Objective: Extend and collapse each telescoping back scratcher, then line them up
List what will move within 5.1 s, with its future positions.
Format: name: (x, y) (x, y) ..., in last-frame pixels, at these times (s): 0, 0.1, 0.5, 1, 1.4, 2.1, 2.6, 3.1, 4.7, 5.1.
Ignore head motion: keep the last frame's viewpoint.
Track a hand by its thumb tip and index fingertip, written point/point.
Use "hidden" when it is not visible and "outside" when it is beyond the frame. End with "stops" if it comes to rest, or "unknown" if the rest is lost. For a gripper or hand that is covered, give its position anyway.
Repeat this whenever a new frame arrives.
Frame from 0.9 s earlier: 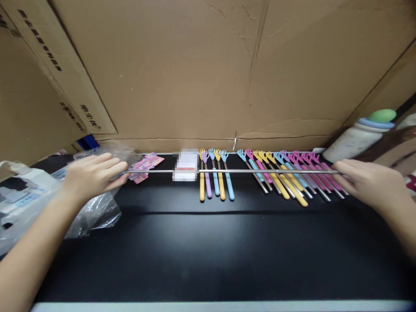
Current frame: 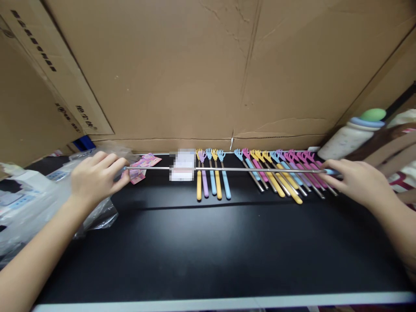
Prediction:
blue telescoping back scratcher: (228, 169) (228, 169) (228, 171) (228, 171) (227, 170) (230, 167) (229, 166) (230, 164) (226, 179) (227, 193)
left hand: (128, 168)/(124, 168) (127, 168)/(123, 167) (130, 172)/(130, 170) (126, 171)/(131, 169) (123, 170)/(128, 168) (119, 164)/(124, 159) (123, 163)/(126, 156) (119, 160)/(123, 154) (160, 177)/(159, 178) (183, 192)/(186, 197)
right hand: (319, 173)/(323, 170) (320, 173)/(324, 169) (323, 173)/(324, 169) (332, 173)/(328, 170) (336, 172)/(334, 168) (340, 167)/(342, 162) (347, 162)/(357, 156) (351, 158)/(356, 156) (295, 179)/(299, 180) (273, 192)/(271, 195)

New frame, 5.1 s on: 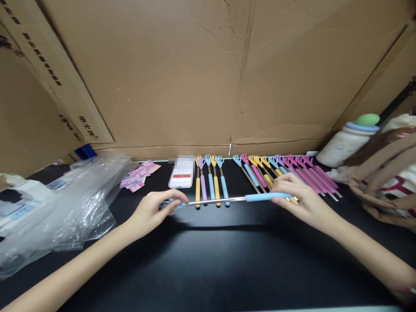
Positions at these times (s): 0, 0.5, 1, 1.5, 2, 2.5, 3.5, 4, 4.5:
blue telescoping back scratcher: (225, 200) (228, 216) (232, 211) (227, 194) (230, 192) (230, 191) (230, 228) (227, 195) (228, 191)
left hand: (181, 200)/(184, 205) (204, 211)/(208, 210) (208, 212)/(203, 211) (141, 197)/(133, 197) (128, 197)/(119, 196) (126, 193)/(120, 192) (209, 226)/(199, 231) (143, 197)/(135, 198) (119, 194)/(115, 194)
right hand: (271, 199)/(270, 201) (238, 217)/(241, 218) (226, 212)/(237, 211) (302, 191)/(314, 192) (328, 188)/(330, 187) (328, 189)/(327, 186) (225, 229)/(229, 229) (297, 193)/(303, 192) (330, 189)/(330, 186)

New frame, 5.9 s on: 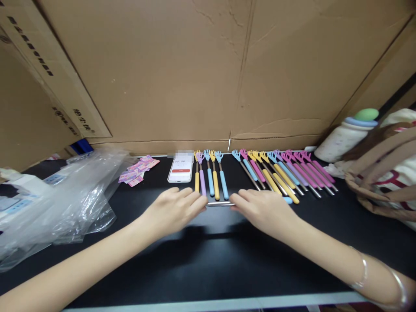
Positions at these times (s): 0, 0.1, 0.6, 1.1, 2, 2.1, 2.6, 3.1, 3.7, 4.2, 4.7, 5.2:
blue telescoping back scratcher: (230, 203) (229, 199) (227, 181) (226, 182) (228, 207) (229, 213) (228, 207) (224, 182) (221, 174) (219, 173) (221, 184) (221, 203)
left hand: (200, 202)/(194, 205) (188, 198)/(182, 201) (128, 186)/(121, 188) (119, 187)/(118, 183) (199, 206)/(188, 210) (209, 212)/(200, 215) (203, 206)/(194, 207) (136, 183)/(128, 183) (116, 176)/(121, 171) (114, 177)/(115, 174) (150, 190)/(151, 189) (197, 203)/(189, 205)
right hand: (235, 201)/(242, 203) (247, 197)/(255, 199) (313, 179)/(319, 181) (318, 180)/(320, 178) (238, 207)/(245, 209) (228, 212)/(235, 214) (230, 207)/(240, 208) (301, 182)/(309, 181) (313, 175)/(316, 173) (318, 177)/(315, 171) (288, 184)/(283, 182) (237, 204)/(238, 202)

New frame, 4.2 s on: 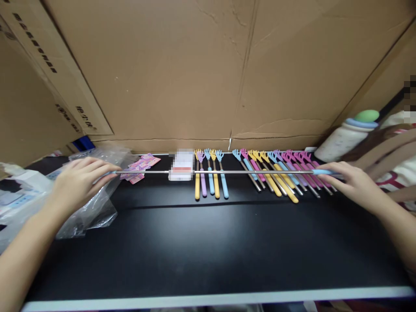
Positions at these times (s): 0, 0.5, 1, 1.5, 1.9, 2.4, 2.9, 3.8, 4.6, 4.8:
blue telescoping back scratcher: (220, 172) (222, 183) (222, 200) (215, 190) (221, 165) (239, 163) (233, 174) stops
left hand: (116, 174)/(117, 170) (151, 186)/(153, 186) (198, 200)/(190, 202) (200, 185)/(195, 185) (192, 183)/(209, 178) (206, 215)/(220, 217) (206, 216)/(219, 215) (205, 216)/(218, 215) (204, 215)/(210, 217) (204, 215)/(209, 217)
right hand: (318, 177)/(315, 171) (288, 184)/(283, 182) (238, 202)/(238, 200) (229, 196)/(225, 190) (234, 178)/(230, 167) (244, 172)/(237, 163) (232, 178)/(229, 170) (230, 174)/(228, 173) (213, 208)/(218, 213) (212, 209)/(217, 213)

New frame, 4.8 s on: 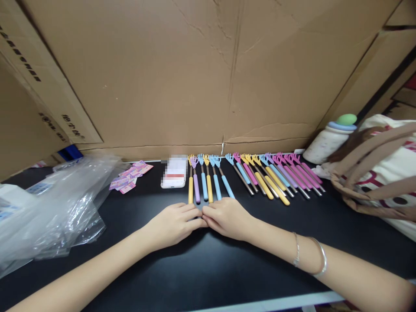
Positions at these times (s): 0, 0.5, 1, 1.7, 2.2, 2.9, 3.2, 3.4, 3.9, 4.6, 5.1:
blue telescoping back scratcher: (241, 175) (241, 175) (241, 175) (241, 175) (241, 175) (235, 181) (234, 182) (235, 183) (236, 183) (211, 183) (186, 199)
blue handle grip: (244, 174) (244, 174) (244, 174) hidden hidden (239, 180) (239, 185) (240, 186) (241, 185) (227, 188) (214, 192)
left hand: (197, 223)/(202, 225) (197, 223)/(203, 226) (197, 223)/(202, 227) (196, 223)/(206, 226) (196, 223)/(206, 226) (196, 222)/(205, 226) (197, 222)/(206, 225) (198, 222)/(207, 225) (198, 224)/(207, 224) (193, 205)/(200, 198) (189, 193)/(187, 194)
right hand: (205, 216)/(210, 219) (204, 217)/(209, 219) (203, 217)/(209, 218) (225, 178)/(231, 183) (239, 169)/(241, 172) (234, 179)/(237, 176) (234, 182)/(236, 176) (234, 182)/(235, 175) (238, 181)/(232, 174) (216, 186)/(212, 187) (213, 199)/(198, 192)

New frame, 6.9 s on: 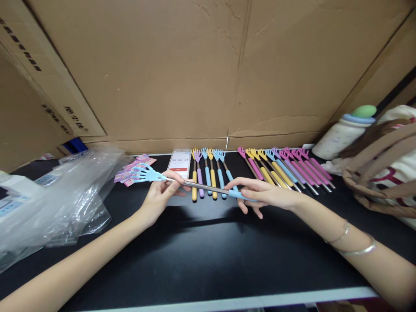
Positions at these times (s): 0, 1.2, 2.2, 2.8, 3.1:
blue telescoping back scratcher: (183, 183) (193, 188) (190, 186) stops
blue handle grip: (244, 197) (250, 185) (248, 187) (242, 184) (242, 184)
left hand: (182, 181)/(181, 183) (168, 163)/(173, 169) (169, 188)/(171, 185) stops
right hand: (240, 191)/(225, 190) (237, 189)/(232, 185) (250, 191)/(255, 195) (242, 188)/(248, 188) (240, 187)/(246, 188)

